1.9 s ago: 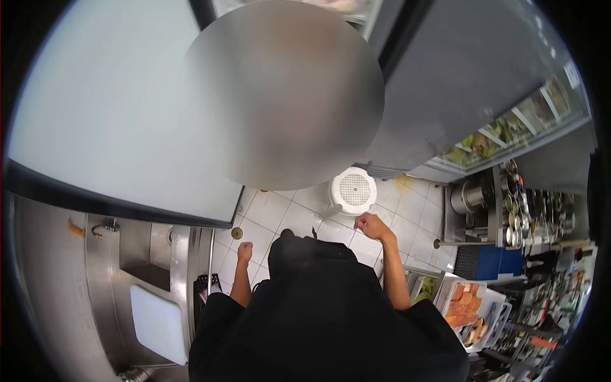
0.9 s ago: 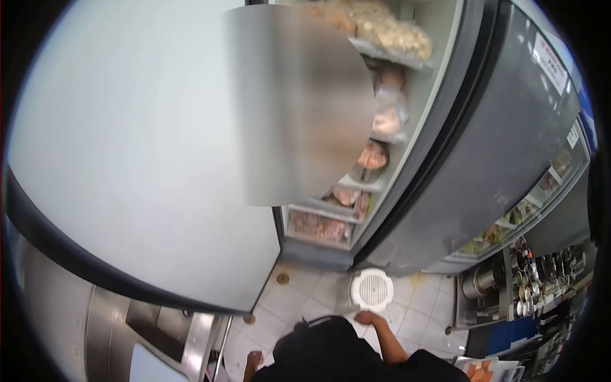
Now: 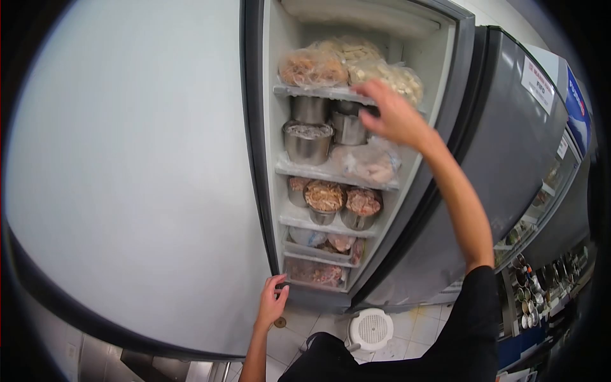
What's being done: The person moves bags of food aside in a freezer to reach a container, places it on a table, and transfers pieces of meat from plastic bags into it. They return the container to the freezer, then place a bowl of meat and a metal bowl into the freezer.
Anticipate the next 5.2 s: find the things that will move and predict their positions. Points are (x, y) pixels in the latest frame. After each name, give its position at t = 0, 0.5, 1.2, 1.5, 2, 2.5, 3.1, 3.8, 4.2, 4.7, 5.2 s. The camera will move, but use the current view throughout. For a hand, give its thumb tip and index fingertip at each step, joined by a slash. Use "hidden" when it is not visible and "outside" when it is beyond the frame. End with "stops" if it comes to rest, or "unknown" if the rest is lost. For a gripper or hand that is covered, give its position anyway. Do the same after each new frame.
clear bag of pale food strips: (346, 50) (330, 47) (339, 46) (340, 48) (345, 52) (344, 50) (338, 49) (345, 44) (347, 46) (346, 51) (338, 47)
left hand: (287, 288)/(285, 277) (263, 201)/(264, 193) (267, 201)/(266, 195) (262, 202)/(265, 195) (264, 202)/(268, 192) (267, 201)/(268, 192) (311, 45)/(311, 41) (329, 56)/(319, 60) (321, 54)/(312, 49) (339, 55)/(323, 51) (338, 59)/(329, 54)
right hand: (367, 115)/(359, 93) (350, 57)/(332, 36) (343, 51)/(337, 33) (334, 46)/(339, 40) (334, 44)/(337, 44) (345, 35)/(356, 30) (348, 32)/(355, 31) (346, 29)/(346, 30) (354, 54)/(358, 44) (357, 61)/(343, 41) (361, 57)/(338, 41)

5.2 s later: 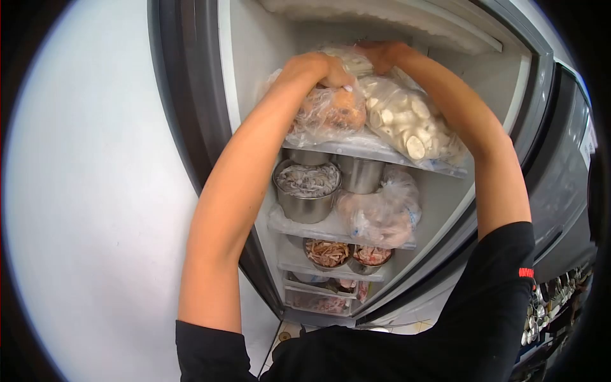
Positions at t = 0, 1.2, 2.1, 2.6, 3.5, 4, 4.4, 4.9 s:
clear bag of orange food pieces: (325, 107) (326, 95) (321, 109) (325, 124) hidden hidden hidden hidden
clear bag of pale food strips: (348, 61) (366, 66) (381, 67) (389, 68) stops
left hand: (349, 82)/(334, 71) (323, 14)/(312, 18) (344, 134)/(330, 102) (338, 139)/(314, 92) outside outside outside outside
right hand: (379, 72)/(346, 47) (363, 76)/(351, 54) (303, 64)/(301, 55) (285, 71)/(289, 58) outside outside unknown

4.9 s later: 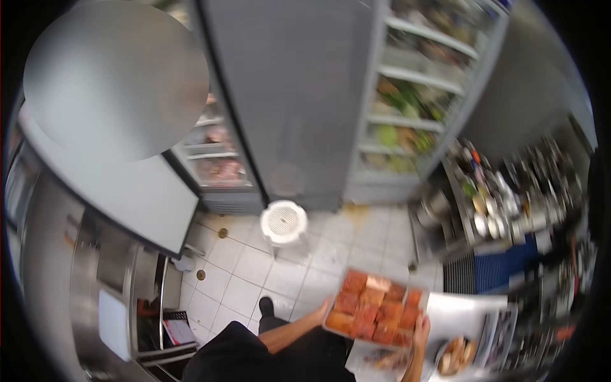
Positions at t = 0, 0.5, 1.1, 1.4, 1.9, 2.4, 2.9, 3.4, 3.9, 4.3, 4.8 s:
clear plastic container of orange meat slabs: (375, 308) (208, 214) (97, 80) (106, 48) (124, 34) (130, 32) (131, 32) (126, 33) (123, 33) (118, 37) (118, 37)
left hand: (336, 294)/(350, 299) (154, 249)/(179, 230) (89, 107)/(95, 96) (101, 63)/(107, 55) (114, 41)/(124, 36) (126, 40)/(112, 38) (138, 29)/(128, 21) (139, 26)/(129, 19) (138, 30)/(129, 21) (125, 41)/(119, 37) (167, 197)/(170, 198)
right hand: (419, 315)/(416, 316) (296, 218)/(298, 210) (155, 23)/(152, 28) outside/(148, 4) outside outside (159, 17)/outside (168, 12)/outside (174, 7)/outside (170, 10)/outside (231, 209)/(241, 207)

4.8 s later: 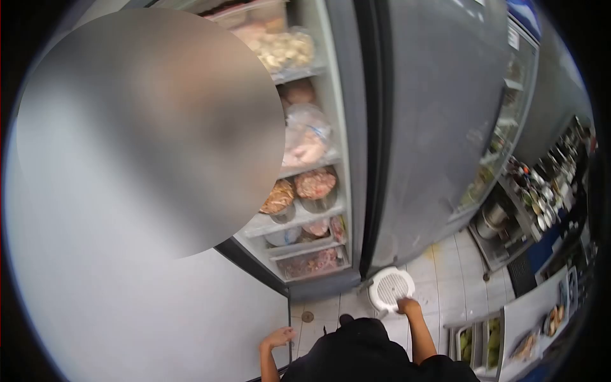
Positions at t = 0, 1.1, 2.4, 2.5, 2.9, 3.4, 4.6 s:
long clear bag of browned meat: (524, 346) (524, 346) (526, 344) (526, 344) (507, 347) (465, 362) outside
left hand: (294, 328)/(290, 325) outside outside outside (460, 366)/(456, 362) (462, 358)/(462, 348) outside
right hand: (392, 311)/(397, 302) outside (522, 345)/(537, 340) (521, 343)/(536, 339) (511, 349)/(508, 345) (468, 381)/(484, 354) outside

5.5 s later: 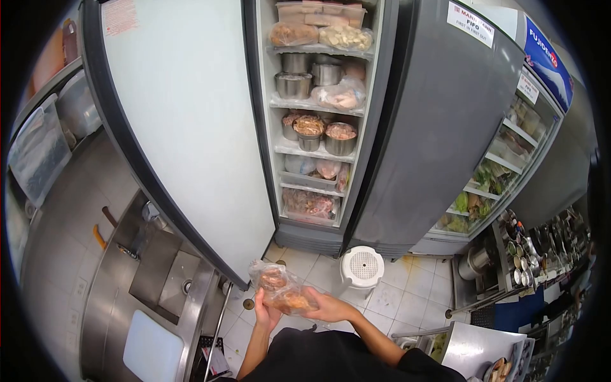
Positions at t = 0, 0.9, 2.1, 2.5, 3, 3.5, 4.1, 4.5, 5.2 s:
long clear bag of browned meat: (284, 289) (278, 287) (280, 295) (276, 287) (264, 286) (321, 268) (455, 343) (467, 363) hidden
left hand: (260, 288)/(274, 278) (252, 285)/(268, 273) (257, 289)/(272, 279) (254, 286)/(268, 275) (244, 284)/(260, 272) (313, 262)/(321, 259) (428, 302)/(426, 311) (394, 264)/(395, 277) (276, 110)/(293, 111)
right hand: (304, 314)/(302, 291) (298, 316)/(298, 289) (298, 325)/(301, 289) (296, 317)/(299, 281) (287, 312)/(283, 280) (320, 296)/(334, 264) (455, 345)/(461, 349) (468, 354)/(477, 356) (339, 22)/(341, 13)

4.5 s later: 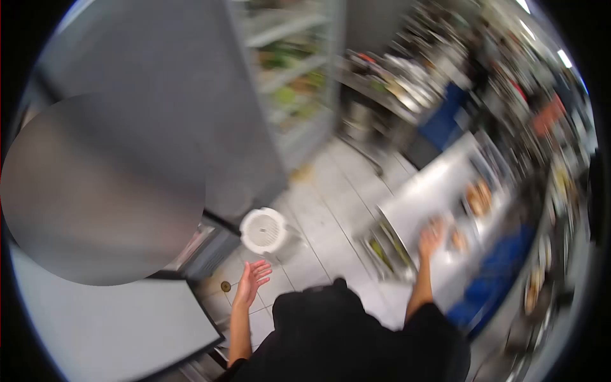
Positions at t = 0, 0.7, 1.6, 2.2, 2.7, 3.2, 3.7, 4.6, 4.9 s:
clear plastic container of orange meat slabs: hidden hidden hidden (66, 238) (300, 239) (368, 218) (371, 213) hidden hidden
long clear bag of browned meat: (434, 232) hidden hidden (430, 233) (430, 233) (430, 233) (430, 233) (438, 227) (454, 236)
left hand: (244, 262)/(263, 262) (65, 281)/(69, 266) (22, 229)/(22, 203) unknown

